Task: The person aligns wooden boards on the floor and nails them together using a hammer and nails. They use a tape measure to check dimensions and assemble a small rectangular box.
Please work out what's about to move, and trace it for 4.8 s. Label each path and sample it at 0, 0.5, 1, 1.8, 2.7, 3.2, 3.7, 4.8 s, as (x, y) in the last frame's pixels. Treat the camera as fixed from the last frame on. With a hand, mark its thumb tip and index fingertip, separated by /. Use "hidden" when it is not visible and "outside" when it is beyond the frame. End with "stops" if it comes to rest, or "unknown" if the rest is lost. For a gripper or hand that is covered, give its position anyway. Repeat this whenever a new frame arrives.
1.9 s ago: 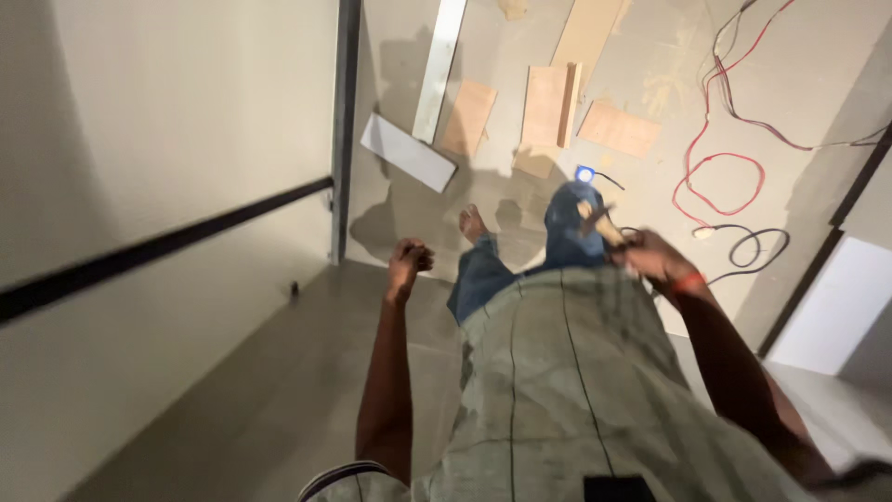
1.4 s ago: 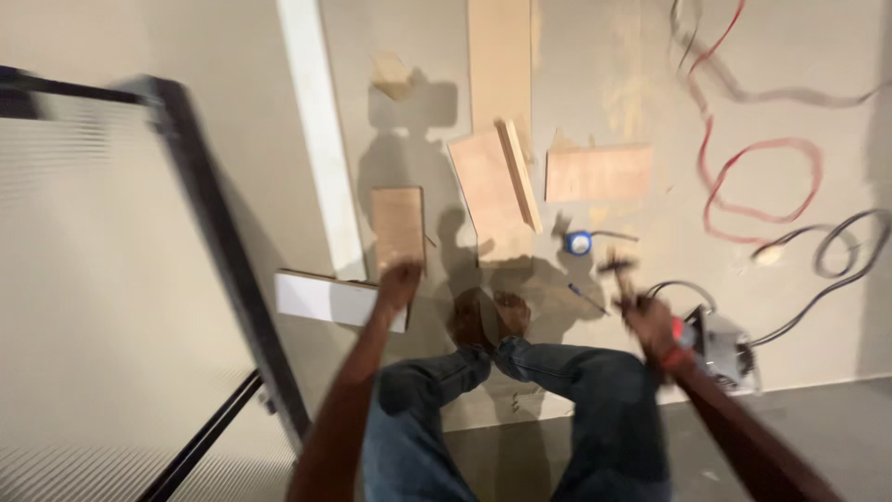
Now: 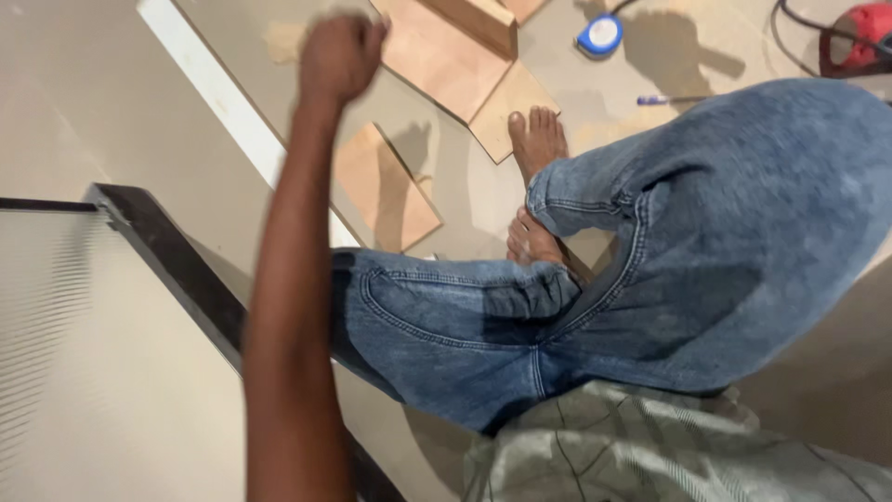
plain plywood board: (474, 20) (474, 20) (474, 20) (474, 20) (333, 4) (404, 42) (436, 40) (506, 13)
plywood board with one white face: (435, 59) (435, 59) (435, 59) (435, 59) (435, 59) (435, 59) (435, 59) (393, 45)
left hand: (390, 36)/(370, 61) (395, 102)/(384, 126) (334, 113)/(349, 141) (311, 148)/(304, 164) (318, 144)/(314, 154) (325, 137)/(317, 142) (420, 88)/(404, 67) (402, 88)/(391, 104)
right hand: (549, 82)/(571, 71) (531, 73)/(549, 63) (569, 34)/(581, 21) unknown

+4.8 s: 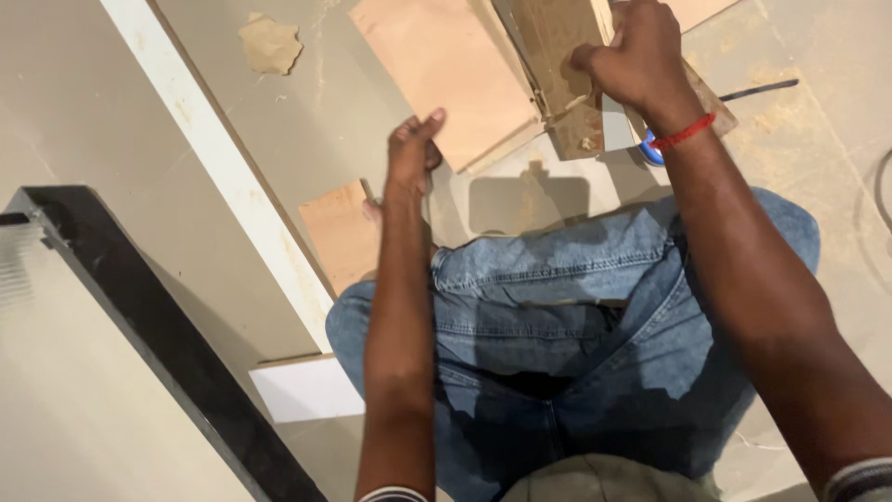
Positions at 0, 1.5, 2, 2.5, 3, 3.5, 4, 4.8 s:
plain plywood board: (574, 63) (496, 105) (480, 111) (480, 124) (475, 124) (463, 200) (452, 197) (523, 151)
plywood board with one white face: (446, 77) (457, 158) (467, 165) (476, 161) (491, 149) (392, 134) (426, 135) (478, 137)
left hand: (441, 113)/(429, 127) (407, 186)/(413, 165) (433, 212)/(427, 159) (423, 132)/(393, 147) (430, 120)/(403, 119) (398, 152)/(392, 146) (388, 154)/(387, 144) (399, 159)/(381, 137)
right hand: (580, 56)/(601, 47) (520, 137)/(533, 119) (514, 153)/(524, 129) (518, 165)/(525, 125) (521, 165)/(514, 104) (490, 235)/(468, 194) (471, 256)/(478, 173) (526, 189)/(537, 88)

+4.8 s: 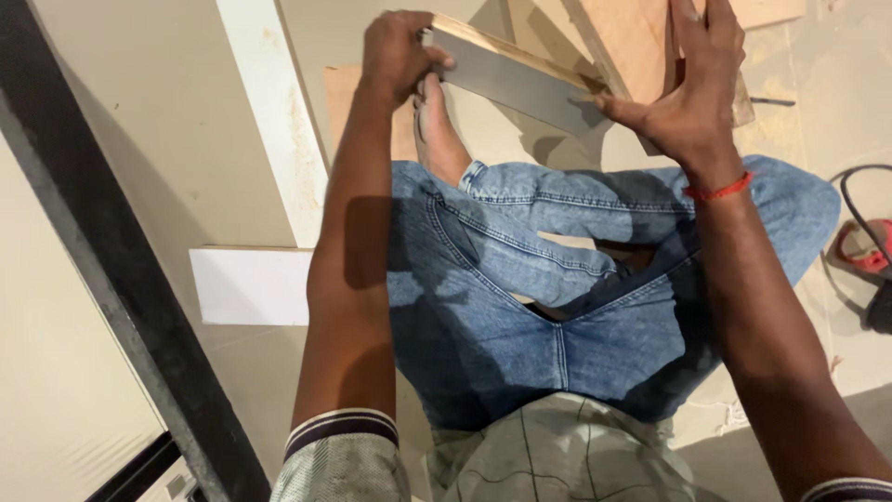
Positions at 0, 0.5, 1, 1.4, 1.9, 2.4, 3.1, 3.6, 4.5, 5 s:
plain plywood board: (634, 56) (521, 70) (517, 100) (538, 101) (550, 111) (545, 134) (541, 151) (545, 157) (546, 145) (546, 146)
plywood board with one white face: (516, 77) (496, 119) hidden hidden hidden hidden (573, 107) (599, 129) hidden hidden
bunch of nails: hidden hidden hidden (423, 45) (440, 48) (439, 64) (433, 74) (429, 81) hidden hidden
left hand: (450, 60)/(438, 30) (439, 59)/(443, 51) (443, 69)/(441, 45) (448, 59)/(458, 37) (466, 60)/(474, 51) (455, 81)/(462, 60) (488, 64)/(480, 77) (480, 69)/(472, 87) (467, 71)/(447, 112) (457, 97)/(450, 127)
right hand: (600, 111)/outside (546, 146)/(558, 53) (538, 141)/(538, 73) (569, 85)/(564, 75) (579, 82)/(582, 72) (572, 98)/(565, 94) (588, 117)/(614, 97) (630, 143)/(661, 147) (632, 132)/(639, 156) (639, 131)/(643, 150)

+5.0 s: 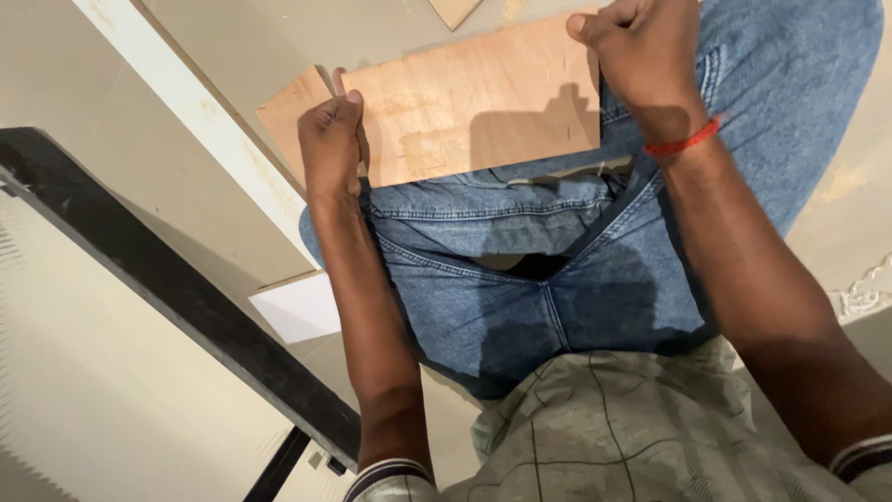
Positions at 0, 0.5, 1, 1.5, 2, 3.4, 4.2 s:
plain plywood board: (471, 102) (472, 91) (498, 75) (469, 47) (447, 72) (457, 65) (454, 61)
left hand: (353, 94)/(359, 134) (356, 81)/(359, 119) outside outside outside outside outside
right hand: (582, 23)/(595, 45) (578, 6)/(590, 19) outside outside outside outside outside

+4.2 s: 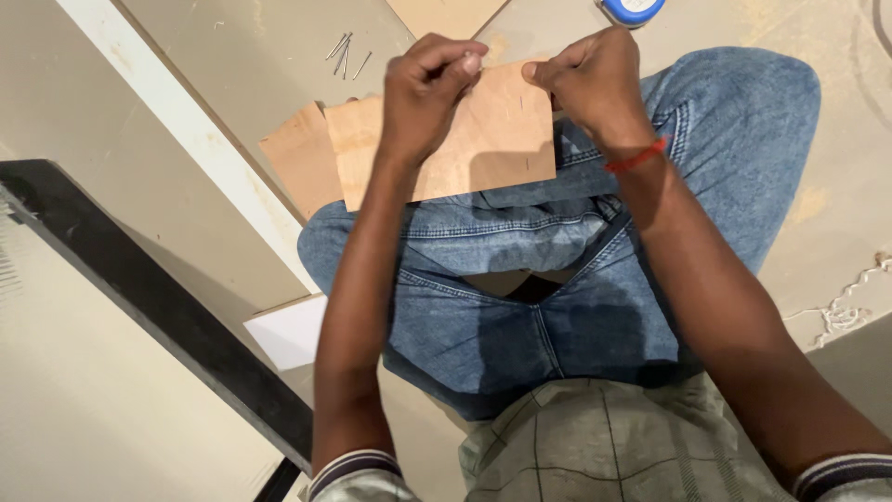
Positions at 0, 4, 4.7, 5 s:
wooden-handled hammer: hidden hidden (581, 100) (562, 89)
single nail: (474, 57) hidden (487, 69) (489, 67)
left hand: (476, 60)/(483, 51) (485, 80)/(485, 72) (480, 71)/(482, 64) (484, 65)/(484, 59)
right hand: (530, 66)/(542, 77) (643, 12)/(643, 55) (602, 168)/(621, 170) (594, 152)/(623, 147)

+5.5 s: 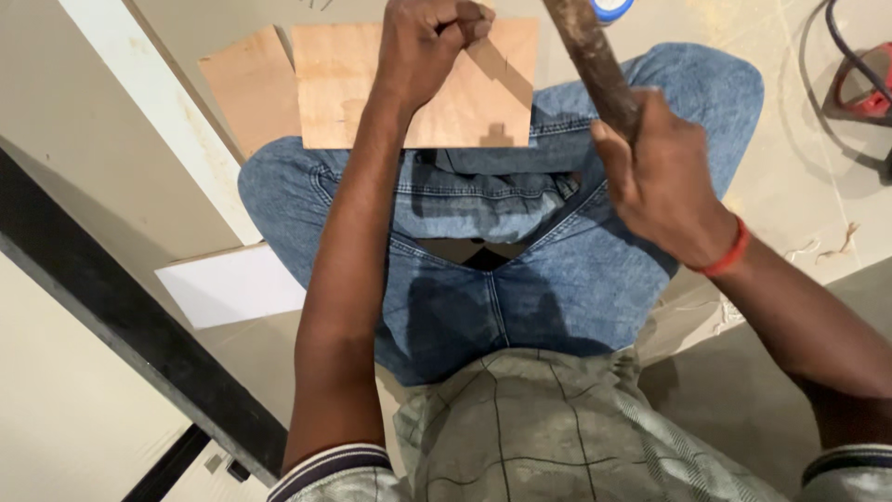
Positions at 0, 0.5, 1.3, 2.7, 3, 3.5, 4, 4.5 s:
wooden-handled hammer: (596, 67) (576, 58) (734, 111) (730, 128) stops
plain plywood board: (415, 84) (414, 85) (439, 99) (430, 128) (438, 124) (434, 90) (423, 88) (430, 87)
plywood board with one white face: hidden hidden (542, 75) hidden (454, 57) (430, 39) (425, 45) (439, 30)
single nail: (489, 18) (492, 17) hidden (480, 58) stops
left hand: (478, 26)/(483, 22) (484, 16)/(487, 8) (478, 54)/(469, 46) (307, 101)/(310, 101) (329, 96)/(325, 83) (444, 72)/(466, 30) (443, 65)/(453, 39) (450, 60)/(463, 32)
right hand: (602, 127)/(617, 120) (598, 122)/(616, 124) (734, 147)/(740, 125) (519, 83)/(549, 104) (521, 71)/(528, 61) (520, 86)/(533, 64) (515, 94)/(525, 72) (519, 72)/(528, 50)

